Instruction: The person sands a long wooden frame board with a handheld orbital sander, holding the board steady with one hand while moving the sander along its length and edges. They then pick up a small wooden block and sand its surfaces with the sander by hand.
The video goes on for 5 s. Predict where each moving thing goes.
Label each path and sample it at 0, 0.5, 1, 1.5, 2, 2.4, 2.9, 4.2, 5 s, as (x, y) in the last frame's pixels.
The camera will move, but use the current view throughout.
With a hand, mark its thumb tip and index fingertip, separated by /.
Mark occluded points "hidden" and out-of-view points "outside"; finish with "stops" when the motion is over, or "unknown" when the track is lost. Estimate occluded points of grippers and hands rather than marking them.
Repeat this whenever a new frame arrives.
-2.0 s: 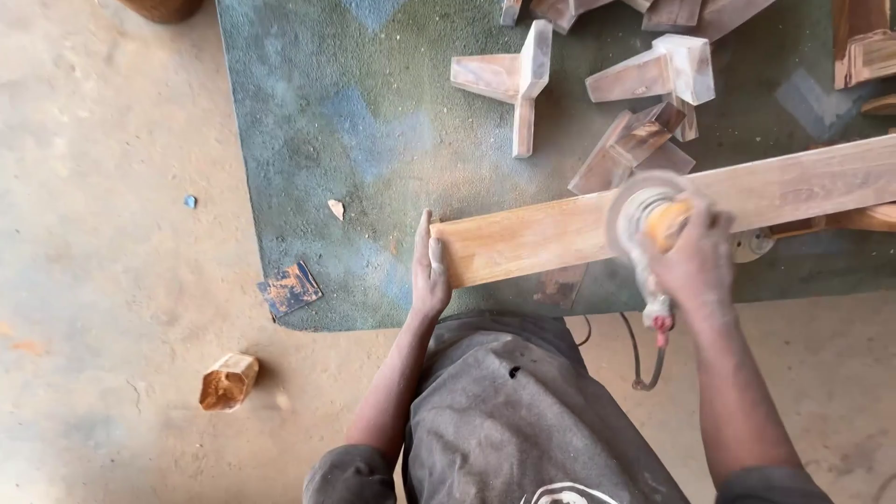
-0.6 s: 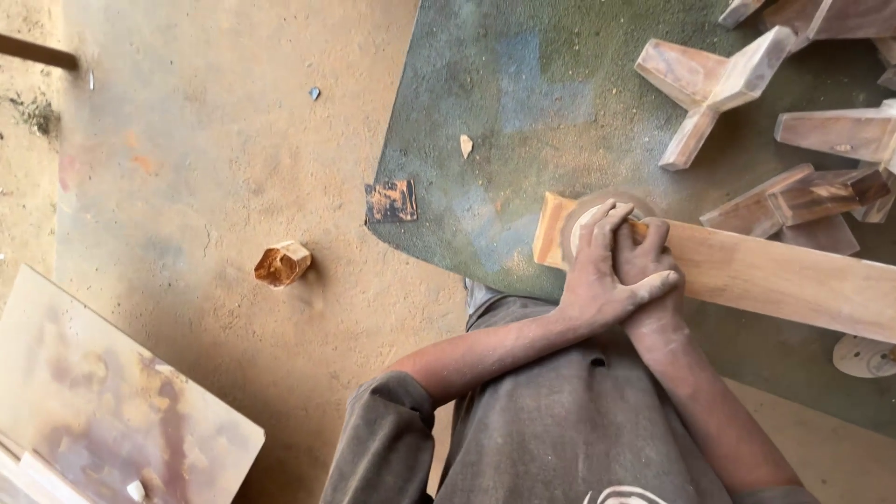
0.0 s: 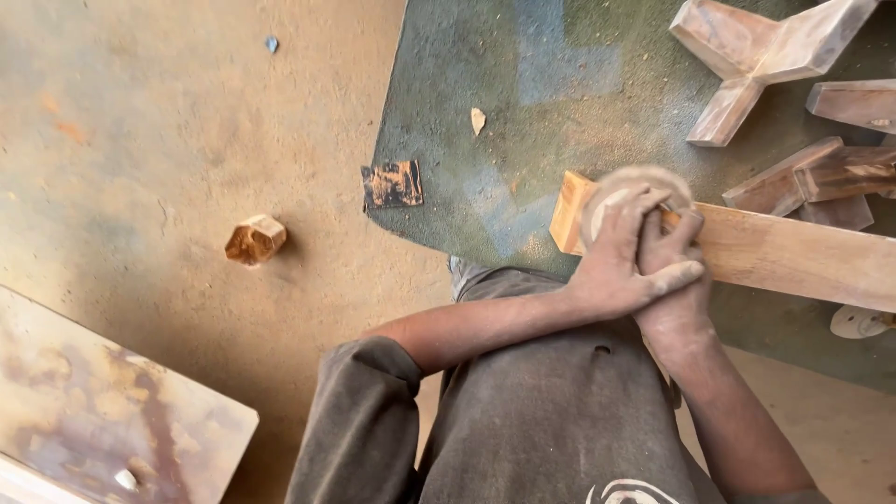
orange orbital sander: (644, 214) (624, 201) (619, 258) (641, 240) (653, 177) (677, 255) (701, 254) (688, 243) (803, 277)
left hand: (693, 279)/(659, 197) (689, 257)/(655, 179) (666, 336)/(657, 247) (711, 289)/(688, 224) (730, 181)/(724, 117) (724, 283)/(737, 227) (758, 292)/(770, 233) (732, 278)/(734, 219) (876, 327)/(864, 265)
right hand: (625, 244)/(646, 196) (624, 243)/(642, 194) (636, 289)/(639, 247) (650, 273)/(666, 230) (637, 195)/(694, 143) (648, 271)/(692, 234) (680, 268)/(734, 238) (654, 254)/(704, 222) (774, 282)/(830, 257)

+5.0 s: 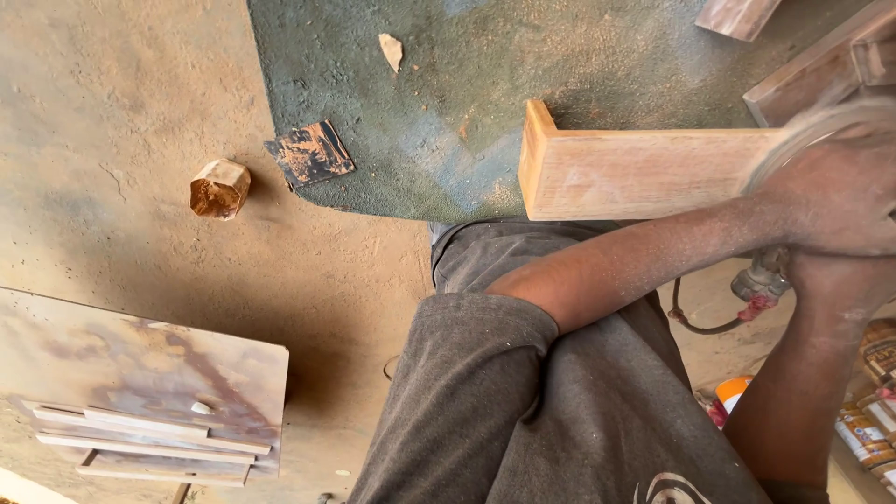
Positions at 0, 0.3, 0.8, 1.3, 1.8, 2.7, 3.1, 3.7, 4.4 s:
orange orbital sander: (833, 175) (809, 171) (688, 197) (654, 208) (763, 208) (635, 198) (667, 204) (622, 195) (676, 205)
left hand: outside (895, 220)/(895, 136) (742, 233)/(763, 161) (689, 232)/(707, 184) (832, 238)/(871, 166) (676, 223)/(698, 173) (716, 233)/(736, 183) (656, 231)/(675, 182) (735, 233)/(755, 178)
right hand: (793, 193)/(874, 159) (767, 190)/(846, 159) (656, 219)/(704, 179) (637, 237)/(666, 189) (729, 242)/(774, 205) (617, 232)/(652, 184) (649, 236)/(683, 194) (611, 226)/(643, 184) (659, 229)/(711, 192)

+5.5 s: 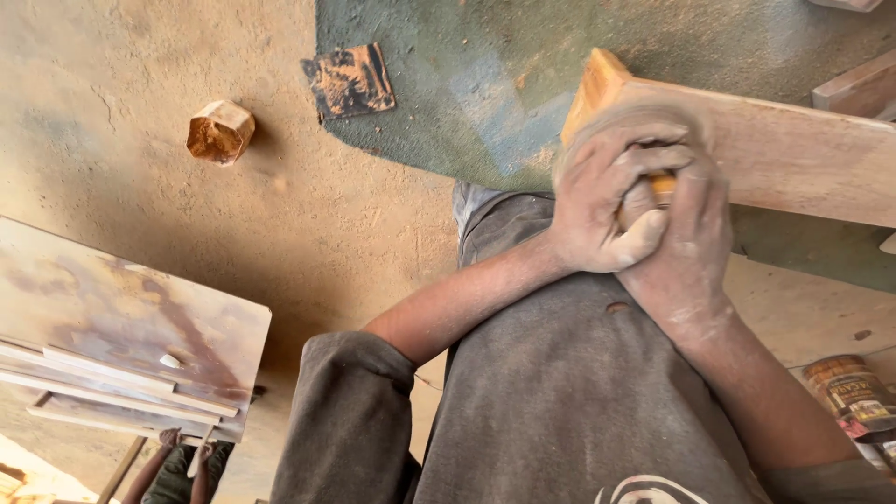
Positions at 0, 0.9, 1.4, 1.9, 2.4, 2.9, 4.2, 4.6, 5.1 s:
orange orbital sander: (644, 171) (831, 166) (874, 217) (718, 98) (733, 101) outside (759, 125) (711, 126) outside
left hand: (664, 209)/(683, 155) (882, 230)/outside outside (732, 130)/(774, 70) (752, 130)/(786, 53) (531, 70)/(528, 25) (405, 83)/(402, 62) (413, 111)/(404, 88) (452, 130)/(441, 109)
right hand: (618, 190)/(662, 158) (792, 187)/(858, 151) (832, 216)/outside (665, 117)/(713, 83) (660, 123)/(701, 73) (888, 192)/outside (699, 163)/(849, 80) (685, 159)/(766, 78) outside

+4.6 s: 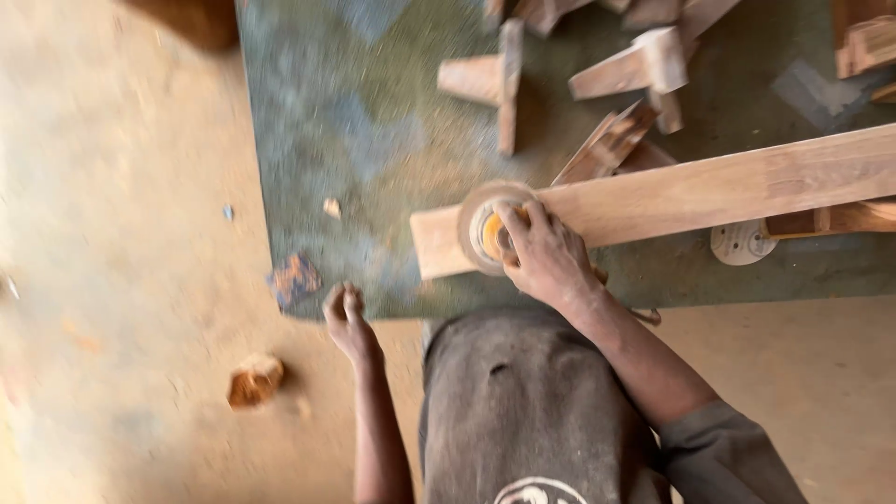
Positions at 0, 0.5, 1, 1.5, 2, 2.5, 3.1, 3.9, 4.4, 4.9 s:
orange orbital sander: (500, 231) (863, 177) (712, 200) (450, 231) (638, 246) (624, 269) (474, 274) (516, 273) (828, 211) (880, 201)
long wooden frame board: (686, 196) (686, 196) (686, 196) (686, 196) (686, 196) (686, 196) (686, 196) (686, 196) (717, 186) (705, 188)
left hand: (346, 293)/(340, 282) (376, 298)/(368, 288) (377, 279)/(370, 268) (355, 276)/(347, 261) (390, 285)/(380, 270) (345, 269)/(336, 253) (318, 266)/(315, 249) (381, 245)/(362, 215) (434, 271)/(416, 203) (413, 263)/(401, 213)
right hand: (507, 256)/(501, 197) (805, 197)/(866, 140) (680, 224)/(734, 171) (449, 263)/(446, 203) (628, 266)/(660, 233) (603, 284)/(659, 258) (472, 299)/(497, 261) (503, 293)/(543, 259) (797, 218)/(879, 204) (857, 205)/outside

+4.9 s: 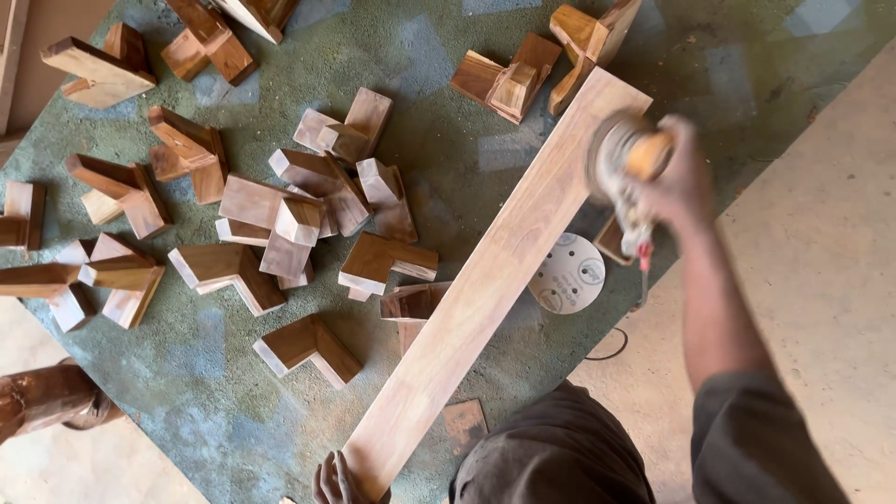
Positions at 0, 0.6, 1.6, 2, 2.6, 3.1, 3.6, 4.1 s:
orange orbital sander: (633, 161) (551, 264) (658, 108) (533, 295) (581, 299) (523, 230) hidden hidden
long wooden frame board: (496, 277) (502, 272) (513, 270) (507, 270) (420, 364) (417, 371) (438, 336) (439, 321)
left hand: (381, 470)/(337, 449) (386, 482)/(335, 453) (394, 475)/(344, 449) (389, 475)/(344, 446) outside (380, 455)/(331, 418) (355, 429)/(332, 407) (362, 424)/(334, 402)
right hand: (621, 176)/(668, 120) (540, 293)/(567, 236) (644, 111)/(695, 69) (524, 314)/(546, 267) (572, 319)/(608, 278) (516, 241)/(514, 191) (464, 274)/(463, 231) unknown

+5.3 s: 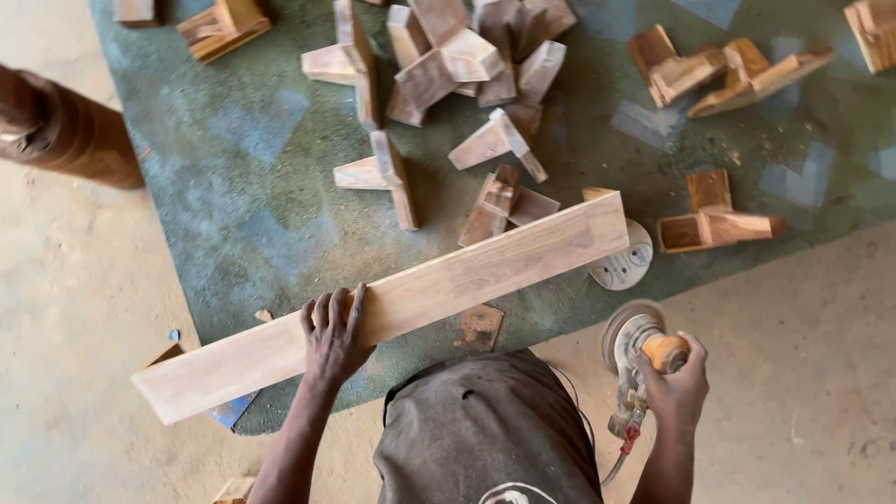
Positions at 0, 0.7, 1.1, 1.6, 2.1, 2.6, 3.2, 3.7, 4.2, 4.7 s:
orange orbital sander: (648, 350) (686, 309) (756, 336) (700, 249) (528, 272) (699, 230) (456, 289) (654, 235) (563, 262) (475, 301)
long wooden frame board: (399, 304) (476, 333) (472, 293) (457, 280) (467, 275) (465, 274) (503, 260) (524, 253) (592, 223) (558, 240)
left hand: (371, 334)/(361, 282) (451, 351)/(444, 314) (423, 320)/(407, 314) (392, 311)/(370, 295) (388, 311)/(360, 306) (391, 307)/(371, 298) (387, 300)/(367, 294) (377, 316)/(361, 312) (368, 306)/(342, 279) (372, 291)/(369, 264)
right hand: (633, 352)/(682, 335) (667, 318)/(728, 292) (728, 337)/(803, 334) (680, 252)/(742, 237) (524, 287)/(553, 264) (682, 231)/(735, 209) (460, 312)/(470, 275) (635, 242)/(679, 215) (552, 272)/(590, 240) (470, 317)/(490, 284)

